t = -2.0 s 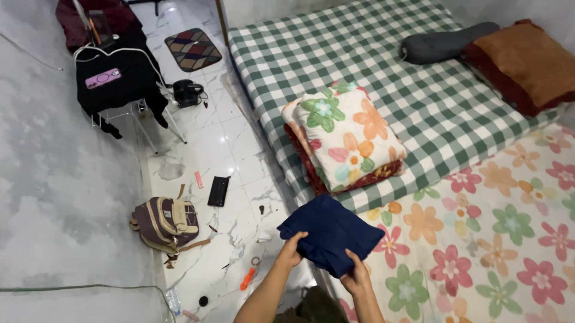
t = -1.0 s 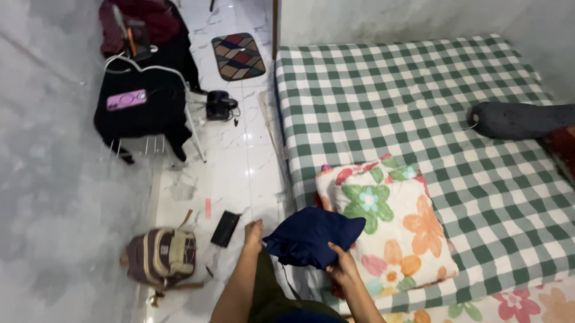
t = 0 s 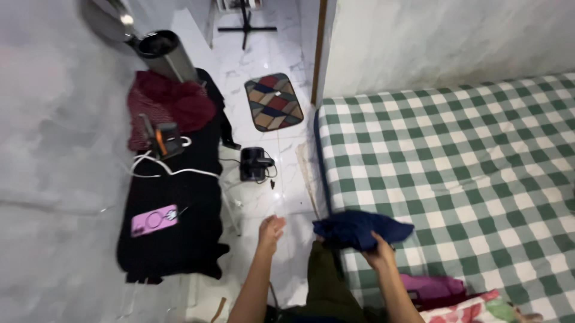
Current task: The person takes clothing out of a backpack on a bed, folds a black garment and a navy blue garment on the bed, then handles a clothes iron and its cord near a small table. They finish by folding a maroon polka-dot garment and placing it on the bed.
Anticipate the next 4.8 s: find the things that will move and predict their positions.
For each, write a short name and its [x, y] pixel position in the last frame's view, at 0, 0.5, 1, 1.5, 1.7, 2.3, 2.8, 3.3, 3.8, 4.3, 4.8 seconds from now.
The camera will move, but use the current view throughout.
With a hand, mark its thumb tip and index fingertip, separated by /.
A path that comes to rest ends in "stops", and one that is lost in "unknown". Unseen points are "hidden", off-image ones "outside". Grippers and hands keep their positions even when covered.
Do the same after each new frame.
folded navy blue garment: [359, 230] [347, 127] [333, 125] stops
stainless steel pedal bin: [167, 56] [167, 56] [167, 56] [167, 56] [167, 56] [109, 38] [102, 47] [108, 47] [128, 59] [154, 28] [190, 78]
left hand: [276, 214]/[277, 211] [288, 172]/[289, 173] [281, 157]/[281, 159] [236, 142]/[235, 142] [195, 123]/[193, 122] [122, 70]/[97, 72] [105, 78]/[85, 79] [99, 76]/[89, 90] [130, 82]/[116, 97] [162, 57]/[149, 65] [198, 101]/[189, 109]
right hand: [369, 227]/[365, 224] [352, 121]/[362, 124] [324, 146]/[319, 151] [266, 112]/[262, 114] [215, 92]/[212, 94] [92, 36]/[91, 31] [63, 21]/[59, 35] [119, 55]/[111, 53] [140, 67]/[141, 80] [168, 28]/[164, 38] [199, 76]/[194, 78]

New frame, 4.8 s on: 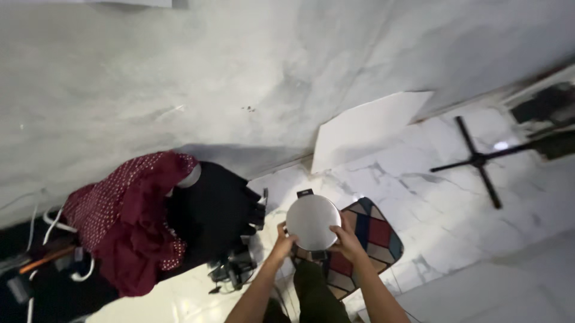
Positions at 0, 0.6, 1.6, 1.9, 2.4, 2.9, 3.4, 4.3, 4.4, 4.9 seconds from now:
stainless steel pedal bin: [314, 223] [283, 222] [282, 201] [282, 201] [282, 201] [282, 201] [282, 201] hidden hidden hidden
black handheld vacuum cleaner with cord: [234, 267] [234, 267] [234, 267] [234, 267] [187, 275] [205, 278] [213, 304] outside outside outside
dark vacuum nozzle attachment: [265, 197] [265, 197] [214, 217] [229, 236] [221, 258] [215, 272] [236, 269] [242, 294] [248, 289] [300, 313]
left hand: [297, 238]/[288, 223] [277, 235]/[266, 229] [239, 251]/[232, 250] [226, 285]/[214, 285] [210, 304]/[202, 319] [224, 300]/[213, 308] [233, 313]/[223, 312] outside outside outside
right hand: [333, 228]/[338, 213] [300, 219]/[298, 204] [220, 236]/[219, 233] [235, 251]/[233, 249] [232, 264]/[224, 256] [237, 273]/[230, 264] [248, 269]/[243, 262] [256, 267]/[251, 266] [259, 265]/[252, 265] [294, 284]/[280, 298]

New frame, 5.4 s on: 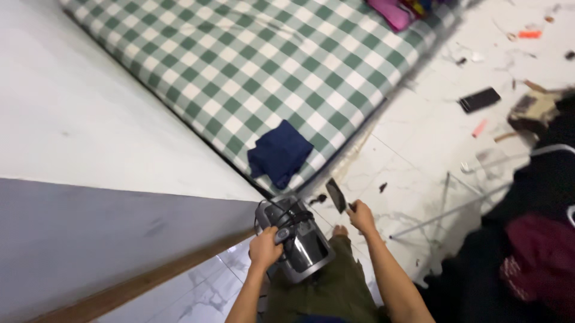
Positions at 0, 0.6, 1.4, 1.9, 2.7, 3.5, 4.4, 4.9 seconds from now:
black handheld vacuum cleaner with cord: [296, 239] [302, 212] [349, 209] [351, 153] [313, 197] [348, 143] [358, 226] [292, 164]
dark vacuum nozzle attachment: [337, 196] [240, 157] hidden hidden hidden hidden hidden hidden
left hand: [279, 244]/[277, 232] [287, 226]/[283, 215] [322, 213]/[330, 202] [311, 185]/[298, 170] [291, 195]/[293, 188] [304, 174]/[291, 165] [352, 215]/[354, 219] [271, 156]/[277, 158]
right hand: [345, 207]/[350, 206] [298, 188]/[288, 181] [328, 136]/[327, 135] [335, 212]/[331, 212] [456, 128]/[476, 116] [309, 180]/[307, 170] [336, 148]/[336, 133] [374, 204]/[380, 204]

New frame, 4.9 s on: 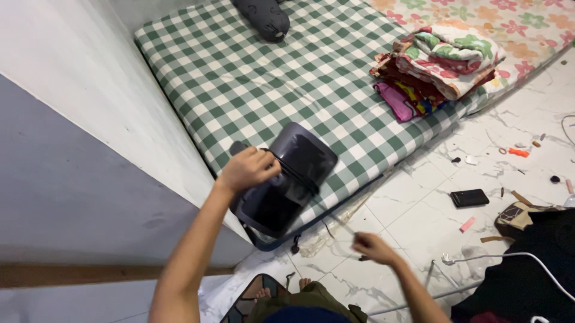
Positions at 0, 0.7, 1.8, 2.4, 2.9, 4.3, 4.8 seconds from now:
black handheld vacuum cleaner with cord: [284, 180] [308, 237] [280, 185] [318, 238] [307, 200] [307, 202] [262, 196]
left hand: [268, 163]/[272, 164] [314, 202]/[314, 205] [274, 154]/[278, 154] [324, 212]/[325, 216] [294, 170]/[295, 166] [281, 189]/[280, 179] [244, 188]/[239, 183]
right hand: [350, 245]/[355, 247] [313, 189]/[315, 185] [375, 237]/[373, 232] [331, 196]/[335, 188] [311, 246]/[313, 252] [312, 202]/[299, 203] [344, 230]/[336, 237]

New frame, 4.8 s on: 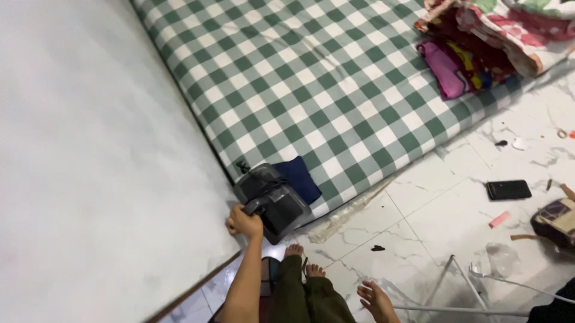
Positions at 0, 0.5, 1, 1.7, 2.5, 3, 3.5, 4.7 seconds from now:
black handheld vacuum cleaner with cord: [271, 201] [255, 188] [257, 200] stops
clothes iron with white cord: hidden hidden hidden outside outside outside [506, 241] [439, 225]
left hand: [249, 210]/[243, 205] [246, 194]/[236, 186] [308, 207]/[302, 195] [412, 303]/[425, 301] outside outside [487, 243]/[476, 230] [424, 207]/[420, 200]
right hand: [369, 275]/[358, 277] [343, 274]/[334, 275] [356, 278]/[350, 276] outside outside outside outside outside

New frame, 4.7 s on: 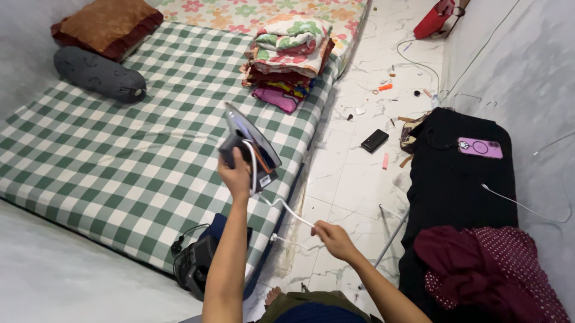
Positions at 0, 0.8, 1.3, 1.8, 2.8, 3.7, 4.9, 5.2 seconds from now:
clothes iron with white cord: [249, 151] [273, 157] [325, 202] [280, 170] [307, 181] [277, 195] [205, 238] [183, 230]
left hand: [236, 147]/[237, 147] [269, 153]/[264, 150] [310, 196]/[314, 188] [278, 172]/[271, 166] [289, 174]/[293, 175] [279, 194]/[276, 193] [228, 240]/[206, 237] [201, 228]/[180, 237]
right hand: [317, 226]/[314, 234] [335, 202]/[345, 202] [330, 180]/[329, 181] [309, 233]/[307, 229] [302, 194]/[303, 198] [292, 196]/[301, 185] [232, 229]/[228, 226] [206, 225]/[207, 220]

